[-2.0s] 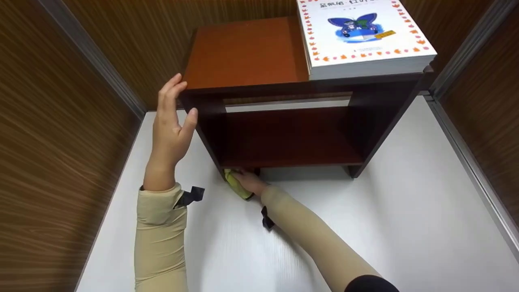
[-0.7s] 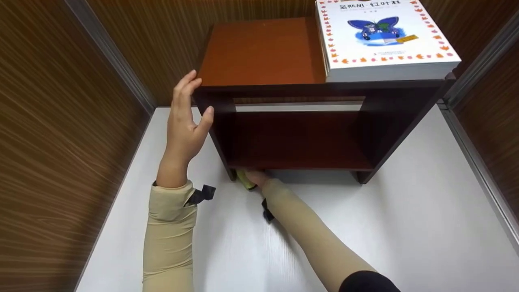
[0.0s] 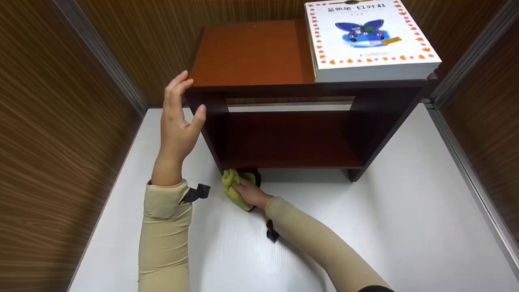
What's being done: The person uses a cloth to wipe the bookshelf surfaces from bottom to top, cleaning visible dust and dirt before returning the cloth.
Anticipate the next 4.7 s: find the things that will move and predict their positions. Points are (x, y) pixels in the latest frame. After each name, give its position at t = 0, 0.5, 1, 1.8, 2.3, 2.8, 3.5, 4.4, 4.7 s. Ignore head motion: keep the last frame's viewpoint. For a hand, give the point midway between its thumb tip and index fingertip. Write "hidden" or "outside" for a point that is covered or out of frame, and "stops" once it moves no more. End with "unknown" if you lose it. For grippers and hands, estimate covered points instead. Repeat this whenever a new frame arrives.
right hand: (237, 178) (237, 171) (240, 160) (238, 177) (236, 170) (242, 161) (239, 178) (245, 165) (245, 164)

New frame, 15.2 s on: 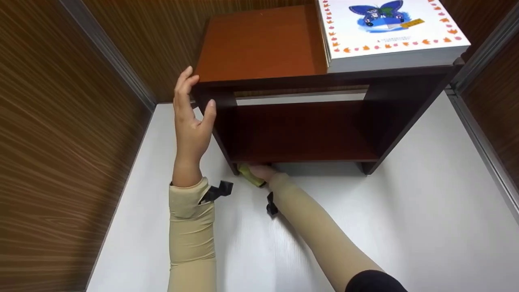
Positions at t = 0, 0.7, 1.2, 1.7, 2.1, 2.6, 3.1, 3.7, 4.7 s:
yellow-green cloth with black trim: (251, 176) (250, 179) (250, 177) (253, 173) (247, 178) (247, 182) (257, 184) (293, 184) (297, 191)
right hand: (252, 160) (246, 169) (247, 168) (255, 157) (247, 161) (239, 176) (253, 190) (291, 183) (435, 71)

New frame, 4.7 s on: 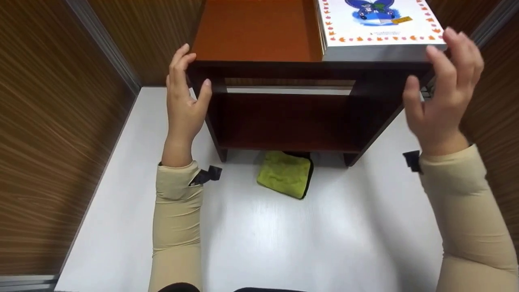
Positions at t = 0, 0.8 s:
right hand: (421, 64) (416, 47)

